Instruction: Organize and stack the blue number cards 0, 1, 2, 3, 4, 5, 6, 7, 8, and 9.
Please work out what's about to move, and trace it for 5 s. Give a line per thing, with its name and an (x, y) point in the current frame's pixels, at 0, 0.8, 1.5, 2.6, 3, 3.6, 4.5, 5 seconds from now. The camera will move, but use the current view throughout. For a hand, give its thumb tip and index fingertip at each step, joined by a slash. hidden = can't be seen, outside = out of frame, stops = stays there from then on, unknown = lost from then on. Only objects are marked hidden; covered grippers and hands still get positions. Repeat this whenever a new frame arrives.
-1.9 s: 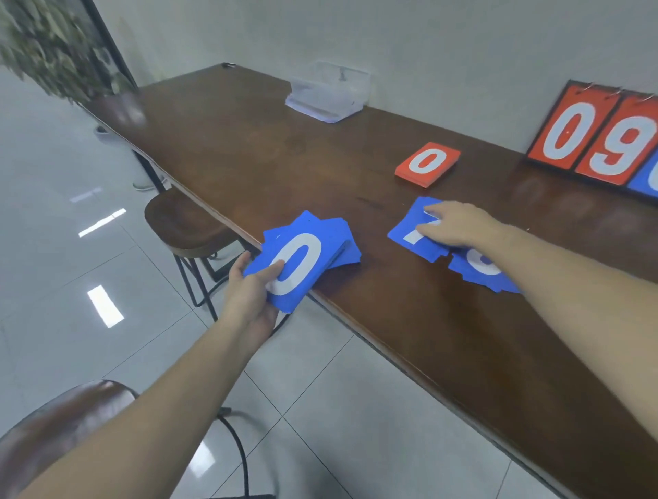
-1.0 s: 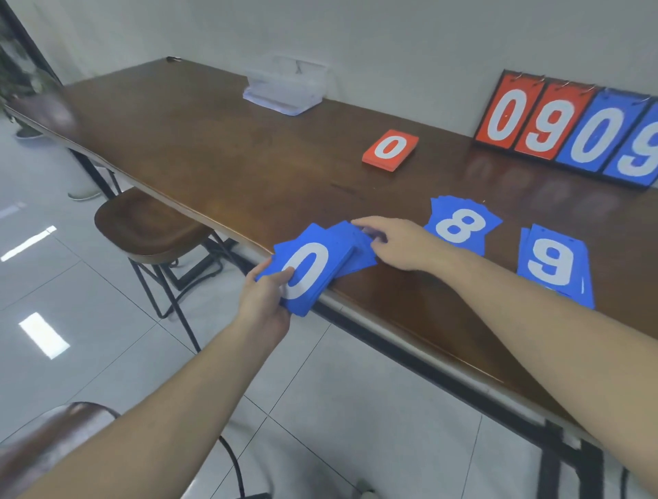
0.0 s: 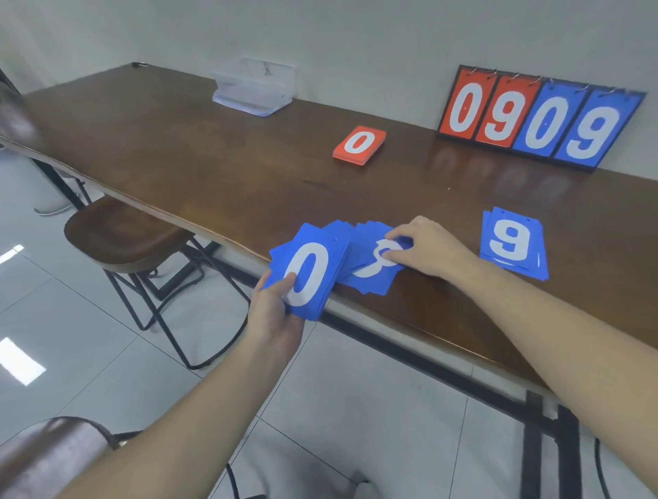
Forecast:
stack of blue number cards with 0 on top: (308, 273) (320, 290) (395, 265) (369, 299) (343, 298) (407, 232) (423, 241) (415, 241)
blue number 8 cards: (374, 258) (361, 302) (471, 277) (418, 319) (382, 325) hidden hidden hidden
blue number 9 cards: (512, 242) (512, 242) (510, 241) (441, 294) hidden hidden hidden hidden
left hand: (300, 276)/(289, 262) (309, 292)/(298, 277) (385, 266)/(363, 251) (359, 298)/(337, 281) (332, 296)/(312, 276) (387, 228)/(380, 195) (419, 215)/(401, 200) (383, 197)/(390, 199)
right hand: (386, 252)/(387, 235) (390, 281)/(383, 255) (515, 241)/(532, 207) (468, 299)/(445, 283) (427, 304)/(410, 280) (458, 257)/(468, 210) (462, 218)/(463, 214) (450, 206)/(445, 218)

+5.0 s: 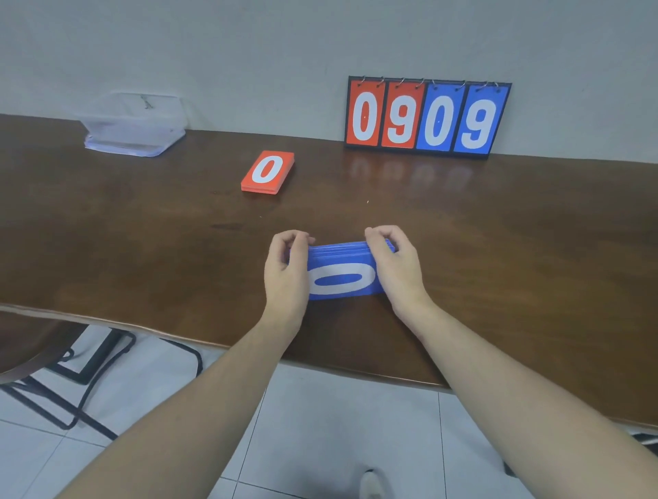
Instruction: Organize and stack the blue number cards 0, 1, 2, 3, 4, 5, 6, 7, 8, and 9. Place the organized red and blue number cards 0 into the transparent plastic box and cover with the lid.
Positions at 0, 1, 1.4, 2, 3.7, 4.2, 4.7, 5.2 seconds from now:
stack of blue number cards with 0 on top: (342, 275) (350, 184) (322, 177) stops
transparent plastic box: (134, 122) (134, 122) (134, 122) (134, 122) (207, 159) (306, 236) (310, 243) (310, 243)
left hand: (298, 234)/(306, 234) (341, 173)/(330, 163) (272, 145)/(279, 134) (121, 115)/(125, 105) (127, 125)/(108, 151) (239, 200)/(215, 216) (239, 146)/(232, 156) (243, 162)/(246, 158)
right hand: (369, 228)/(368, 241) (354, 172)/(363, 167) (326, 170)/(335, 166) (175, 112)/(192, 113) (238, 155)/(245, 153) (355, 227)/(355, 221) (282, 130)/(294, 123) (264, 152)/(274, 156)

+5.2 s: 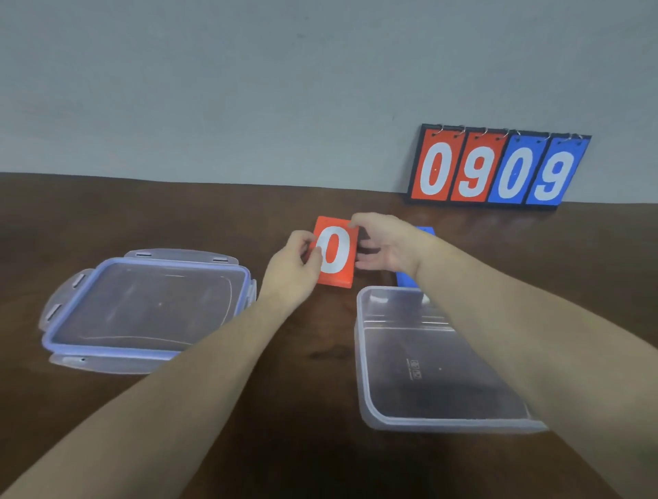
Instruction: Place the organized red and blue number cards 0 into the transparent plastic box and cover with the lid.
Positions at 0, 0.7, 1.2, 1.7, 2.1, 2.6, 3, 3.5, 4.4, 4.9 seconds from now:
stack of red number cards: (334, 251) (333, 246) (330, 241) (323, 234) (323, 232) (351, 222) (425, 266) (412, 365) (406, 378) (406, 378)
left hand: (320, 246)/(315, 236) (320, 252)/(315, 239) (317, 247)/(312, 235) (315, 245)/(310, 233) (312, 243)/(311, 234) (321, 206)/(303, 198) (426, 233)/(397, 187) (391, 277)/(408, 269) (385, 239)/(390, 240) (408, 246)/(414, 244)
right hand: (347, 230)/(349, 229) (343, 236)/(349, 233) (336, 229)/(341, 227) (314, 228)/(329, 215) (315, 228)/(329, 218) (348, 218)/(354, 204) (439, 240)/(440, 210) (428, 344)/(415, 301) (474, 241)/(468, 249) (436, 241)/(438, 247)

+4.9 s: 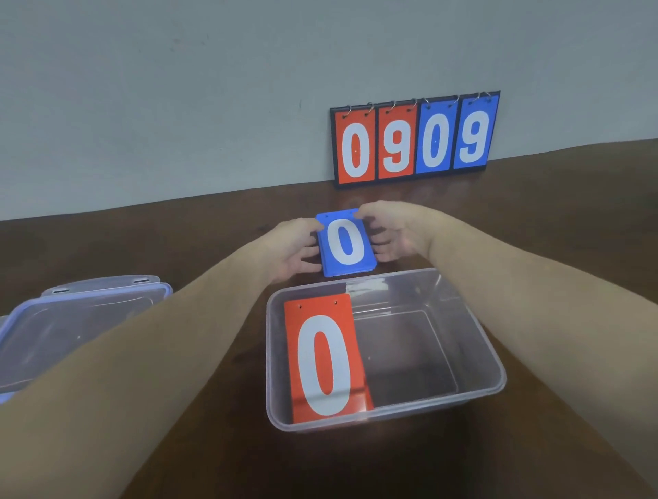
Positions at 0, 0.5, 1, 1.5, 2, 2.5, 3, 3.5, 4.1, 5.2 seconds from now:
stack of blue number cards with 0 on top: (345, 243) (342, 237) (336, 235) (330, 232) (359, 212) (411, 312) (407, 343) (406, 342) (407, 347) (403, 335)
clear lid with blue rim: (74, 339) (74, 339) (74, 339) (74, 339) (74, 339) (74, 339) (74, 339) (74, 339) (74, 339) (95, 332)
left hand: (324, 233)/(327, 230) (318, 232)/(324, 230) (322, 233)/(329, 229) (321, 236)/(331, 229) (334, 189)/(307, 170) (395, 274)/(388, 242) (390, 298)/(388, 287) (387, 308)/(392, 286) (360, 285)/(366, 280) (5, 347)/outside
right hand: (353, 223)/(362, 227) (340, 225)/(347, 226) (331, 225)/(345, 215) (322, 223)/(331, 199) (362, 209)/(362, 179) (421, 267)/(409, 233) (408, 306)/(397, 287) (408, 308)/(390, 281) (391, 292)/(379, 283) (163, 313)/(166, 316)

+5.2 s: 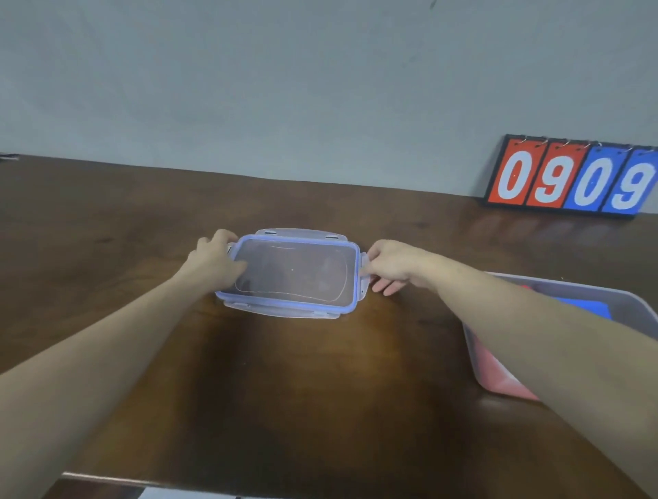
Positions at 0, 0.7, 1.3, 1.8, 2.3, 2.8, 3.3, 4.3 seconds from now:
clear lid with blue rim: (293, 273) (437, 214) (601, 271) (592, 340) (593, 337) (602, 337) (598, 335) (586, 331)
left hand: (241, 265)/(233, 242) (339, 186)/(349, 195) (481, 250)/(488, 231) (503, 328)/(493, 306) (505, 317)/(481, 287) (512, 315)/(527, 319) (497, 320)/(500, 327) (500, 305)/(487, 278)
right hand: (362, 270)/(364, 273) (552, 226)/(543, 213) outside outside outside outside outside outside/(648, 340)

